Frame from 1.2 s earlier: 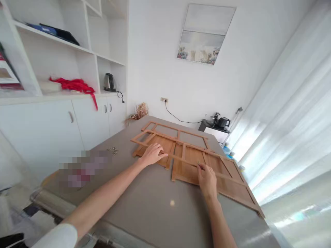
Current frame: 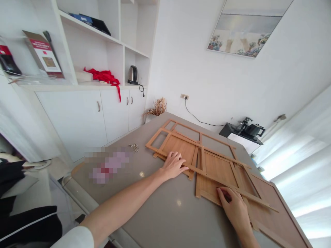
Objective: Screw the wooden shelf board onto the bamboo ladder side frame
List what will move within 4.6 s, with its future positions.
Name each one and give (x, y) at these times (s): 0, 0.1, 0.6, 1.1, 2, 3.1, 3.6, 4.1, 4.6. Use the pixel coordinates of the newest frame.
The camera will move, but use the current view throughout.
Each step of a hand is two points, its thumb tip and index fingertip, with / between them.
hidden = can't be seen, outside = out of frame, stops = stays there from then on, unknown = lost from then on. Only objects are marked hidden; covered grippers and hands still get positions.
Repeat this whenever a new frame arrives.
bamboo ladder side frame: (203, 160) (203, 159) (217, 148) (222, 166) (225, 208) outside (258, 211) (221, 210) (193, 206)
left hand: (189, 168)/(184, 162) (190, 169)/(184, 164) (210, 137)/(196, 136) (210, 117)/(183, 121) (198, 137)/(163, 146) (168, 163)/(165, 162) (145, 114)/(133, 117) (134, 100)/(122, 110) (88, 60)/(63, 79)
right hand: (219, 190)/(220, 192) (219, 190)/(221, 192) (257, 196)/(256, 193) (284, 229)/(272, 230) outside outside outside outside outside

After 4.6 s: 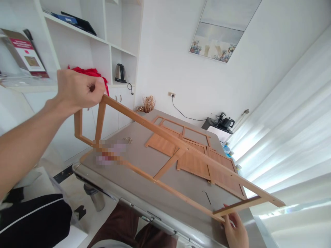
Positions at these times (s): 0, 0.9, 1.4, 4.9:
bamboo ladder side frame: (170, 164) (188, 183) (203, 187) (197, 181)
wooden shelf board: (195, 160) (195, 160) (195, 160) (203, 158)
left hand: (105, 83)/(88, 93) (121, 112)/(111, 121) (146, 136)/(141, 142) (172, 158)/(161, 157)

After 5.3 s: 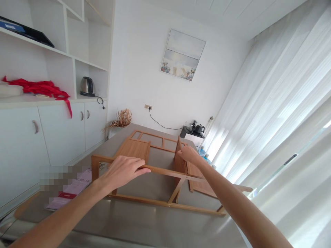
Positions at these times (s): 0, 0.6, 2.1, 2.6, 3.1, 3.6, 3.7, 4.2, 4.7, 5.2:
wooden shelf board: (180, 165) (173, 169) (172, 166) (170, 165) (171, 165) (172, 166) (172, 164) (172, 165) (175, 163) (177, 163)
small metal screw: hidden hidden hidden hidden hidden hidden (91, 147) (131, 144) (180, 188) (185, 179)
left hand: (149, 169)/(138, 170) (148, 169)/(137, 172) (103, 127)/(98, 135) (98, 160)/(98, 158) unknown
right hand: (179, 153)/(181, 150) (177, 155)/(179, 153) (177, 175)/(180, 173) (178, 173)/(177, 171) (178, 173)/(178, 171) (178, 173)/(178, 172) (177, 173)/(178, 173) (178, 165)/(184, 177) (181, 167)/(181, 173) (180, 160)/(180, 174)

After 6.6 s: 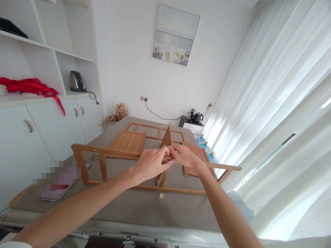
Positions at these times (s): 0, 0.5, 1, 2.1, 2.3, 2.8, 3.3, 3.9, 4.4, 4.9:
left hand: (172, 160)/(167, 157) (173, 162)/(168, 160) (174, 162)/(169, 158) (173, 161)/(174, 154) (173, 162)/(174, 159) (173, 163)/(176, 157) (170, 161)/(174, 159) (170, 158)/(176, 157) (174, 154)/(173, 163) (174, 155)/(171, 163)
right hand: (170, 148)/(172, 159) (172, 151)/(171, 152) (172, 153)/(171, 155) (167, 148)/(172, 154) (166, 145)/(172, 157) (176, 166)/(175, 161) (174, 164)/(174, 165) stops

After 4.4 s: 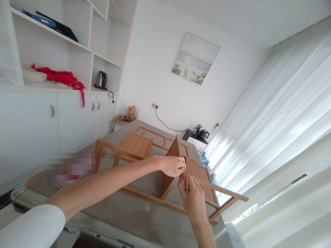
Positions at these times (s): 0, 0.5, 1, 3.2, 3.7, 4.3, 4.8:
bamboo ladder side frame: (170, 187) (169, 188) (170, 187) (177, 176) (176, 179) (174, 182) (173, 181)
wooden shelf board: (172, 160) (172, 159) (174, 159) (176, 152) (178, 152) (177, 152) (174, 154)
left hand: (183, 169)/(181, 178) (183, 170)/(179, 178) (184, 170)/(182, 177) (176, 174)/(187, 172) (180, 175)/(188, 176) (183, 176)/(183, 180) (183, 175)/(183, 182)

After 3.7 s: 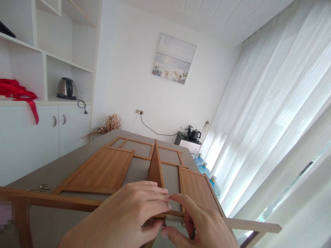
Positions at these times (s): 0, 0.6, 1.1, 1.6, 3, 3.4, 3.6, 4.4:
bamboo ladder side frame: (153, 234) (146, 246) (144, 245) (146, 246) (150, 246) (150, 244) (152, 241) (152, 245)
wooden shelf board: (156, 169) (153, 171) (154, 170) (155, 173) (157, 174) (157, 171) (158, 172) (162, 179)
left hand: (161, 220)/(175, 218) (165, 224)/(167, 232) (163, 223)/(165, 238) (162, 224)/(170, 232) (165, 225)/(169, 233) (163, 224)/(167, 234) (164, 216)/(164, 229) (161, 220)/(163, 232)
right hand: (167, 227)/(168, 202) (161, 245)/(160, 241) outside/(157, 246) outside (170, 173)/(163, 170) (164, 158)/(159, 173) (164, 158)/(162, 174) (164, 160)/(161, 171)

